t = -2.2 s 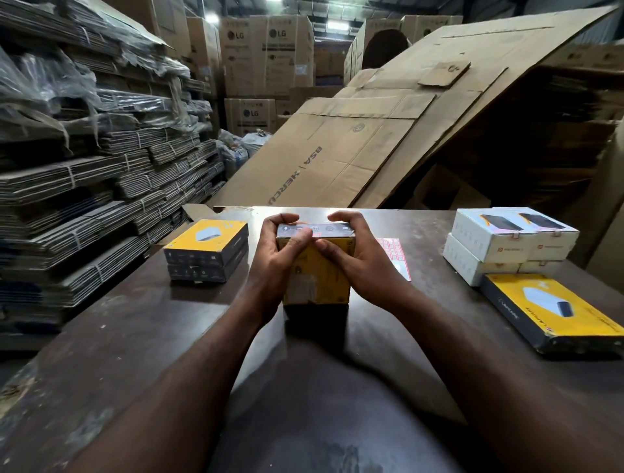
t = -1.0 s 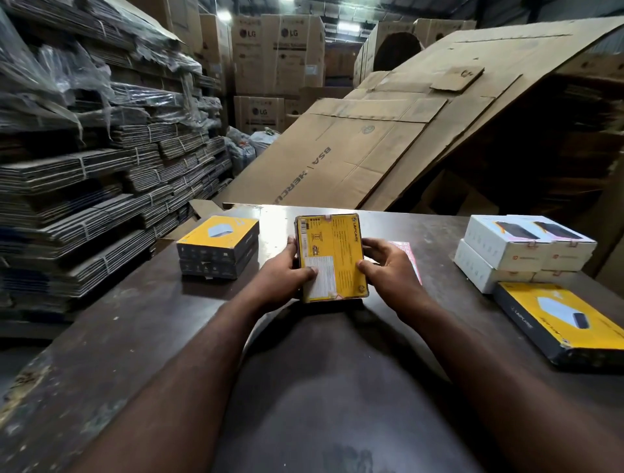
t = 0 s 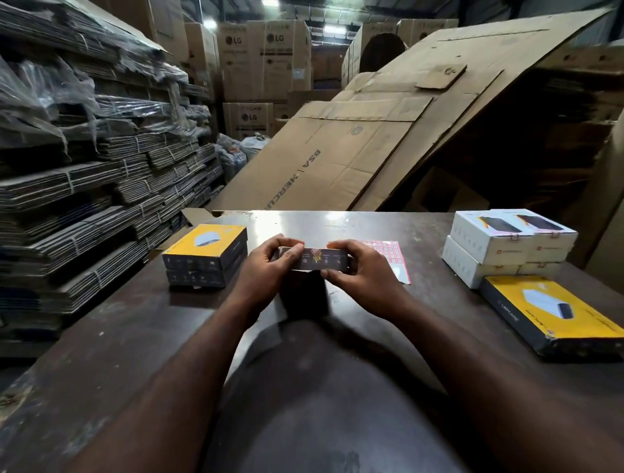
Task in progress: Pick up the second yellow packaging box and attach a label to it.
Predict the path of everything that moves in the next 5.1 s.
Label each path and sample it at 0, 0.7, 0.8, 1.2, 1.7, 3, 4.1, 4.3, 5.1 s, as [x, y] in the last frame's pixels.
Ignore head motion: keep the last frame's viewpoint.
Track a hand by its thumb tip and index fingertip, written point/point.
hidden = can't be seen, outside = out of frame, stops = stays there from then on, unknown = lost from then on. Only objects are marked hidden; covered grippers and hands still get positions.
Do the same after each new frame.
left hand: [301, 246]/[304, 246] [303, 252]/[303, 257] [304, 253]/[303, 258] [307, 256]/[306, 262] [310, 258]/[309, 263] [309, 258]/[307, 263] [310, 263]/[309, 269] stops
right hand: [323, 274]/[327, 249] [318, 286]/[317, 259] [316, 286]/[317, 260] [321, 291]/[320, 265] [323, 291]/[325, 268] [321, 289]/[316, 264] [321, 284]/[323, 276] [323, 285]/[327, 277] [324, 282]/[328, 276]

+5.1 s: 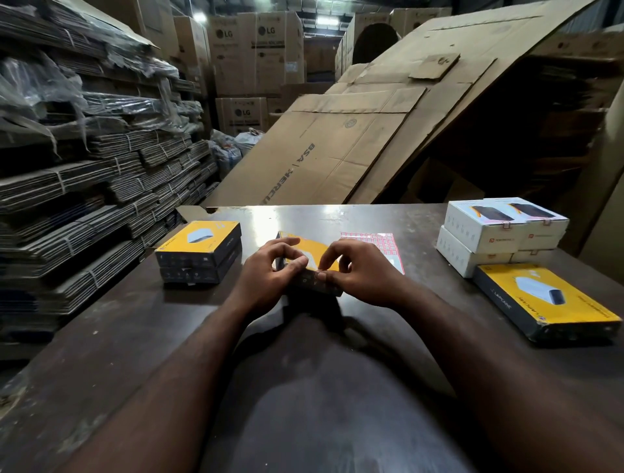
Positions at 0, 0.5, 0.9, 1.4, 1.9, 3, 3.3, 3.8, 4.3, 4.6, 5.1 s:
left hand: [304, 257]/[304, 263] [301, 252]/[300, 254] [299, 247]/[297, 252] [296, 247]/[294, 253] [298, 248]/[296, 258] [301, 253]/[302, 263] [302, 257]/[310, 259] [303, 256]/[297, 234] [299, 251]/[293, 237] [298, 249]/[295, 238] [303, 252]/[304, 239]
right hand: [318, 275]/[322, 270] [319, 265]/[320, 259] [316, 258]/[317, 256] [313, 256]/[316, 256] [313, 267]/[317, 267] [315, 271]/[320, 266] [316, 273]/[321, 268] [313, 282]/[321, 241] [317, 269]/[323, 244] [318, 259]/[324, 244] [306, 268]/[323, 250]

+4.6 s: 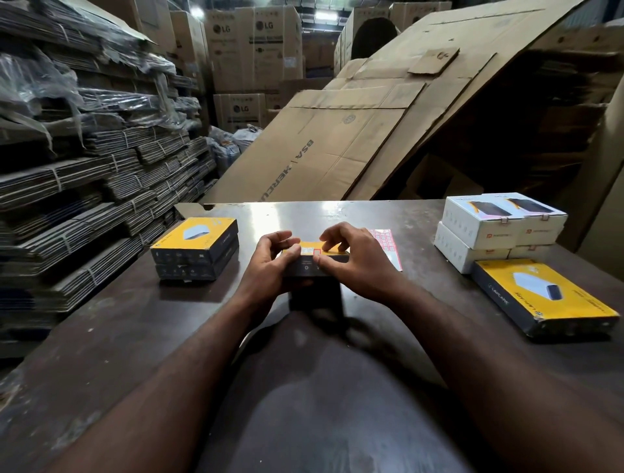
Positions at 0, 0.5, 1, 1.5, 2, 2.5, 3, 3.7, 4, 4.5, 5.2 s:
yellow packaging box: [312, 259] [314, 258] [314, 259] [312, 237] [313, 232] [312, 231] [309, 230] [312, 238] [318, 238] [310, 242] [309, 241]
left hand: [295, 245]/[291, 234] [300, 248]/[301, 235] [298, 248]/[298, 235] [295, 247]/[293, 210] [289, 245]/[295, 209] [292, 244]/[289, 203] [307, 249]/[286, 213] [315, 241]/[294, 214] [300, 242]/[295, 217] [303, 234]/[294, 227] [299, 231]/[296, 238]
right hand: [314, 255]/[321, 240] [303, 264]/[320, 246] [308, 265]/[321, 243] [306, 257]/[330, 236] [311, 240]/[309, 239] [321, 235]/[315, 246] [326, 233]/[326, 240] [326, 218]/[329, 229] [316, 228]/[341, 213] [308, 257]/[327, 224] [311, 252]/[326, 221]

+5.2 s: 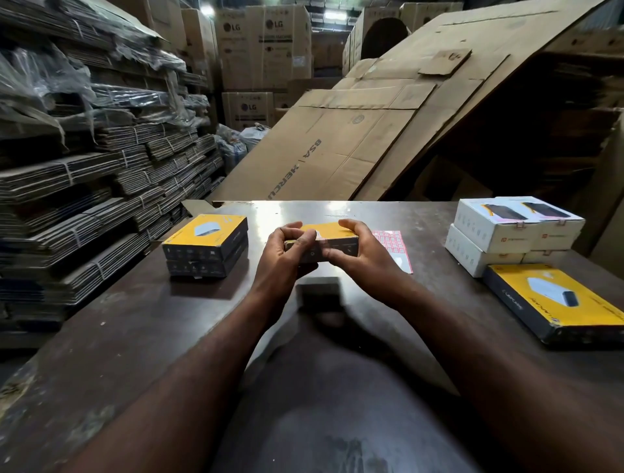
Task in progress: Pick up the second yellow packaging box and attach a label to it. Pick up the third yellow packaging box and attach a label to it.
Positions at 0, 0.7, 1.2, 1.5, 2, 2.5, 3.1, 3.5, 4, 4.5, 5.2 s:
yellow packaging box: [321, 241] [328, 235] [334, 250] [322, 253] [373, 262] [521, 268] [576, 289] [583, 291] [568, 287] [545, 283] [545, 283]
left hand: [311, 230]/[308, 237] [314, 260]/[303, 214] [307, 235]/[301, 224] [294, 235]/[287, 243] [345, 256]/[344, 263] [493, 259]/[477, 265] [542, 274]/[514, 277] [551, 279]/[522, 278] [542, 276]/[511, 274] [494, 263]/[472, 259] [217, 238]/[215, 225]
right hand: [323, 251]/[338, 221] [340, 244]/[351, 220] [365, 211]/[358, 226] [346, 245]/[348, 238] [389, 247]/[392, 252] [523, 244]/[535, 254] [581, 268]/[589, 272] [590, 271]/[599, 274] [578, 270]/[584, 271] [548, 240]/[555, 226] [266, 255]/[271, 244]

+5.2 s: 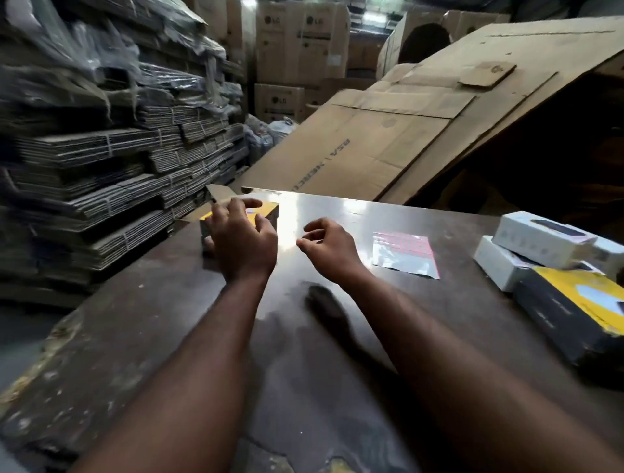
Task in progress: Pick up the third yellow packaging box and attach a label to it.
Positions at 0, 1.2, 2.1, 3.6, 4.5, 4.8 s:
yellow packaging box: [242, 218] [324, 224] [337, 257] [339, 262] stops
left hand: [257, 219]/[256, 206] [307, 222]/[301, 197] [336, 211]/[327, 201] stops
right hand: [299, 242]/[305, 232] [335, 235]/[348, 216] [353, 204]/[350, 199] [361, 202]/[351, 202] [353, 209]/[357, 201] [353, 207]/[354, 202]

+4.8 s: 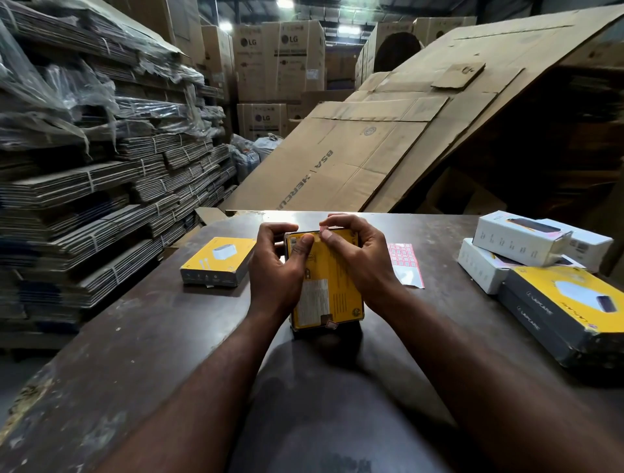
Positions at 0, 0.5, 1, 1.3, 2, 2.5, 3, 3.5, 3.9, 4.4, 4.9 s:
left hand: [310, 233]/[295, 229] [314, 235]/[298, 228] [312, 234]/[296, 229] [311, 235]/[297, 230] [310, 235]/[296, 229] [307, 234]/[293, 228] [306, 232]/[305, 229] stops

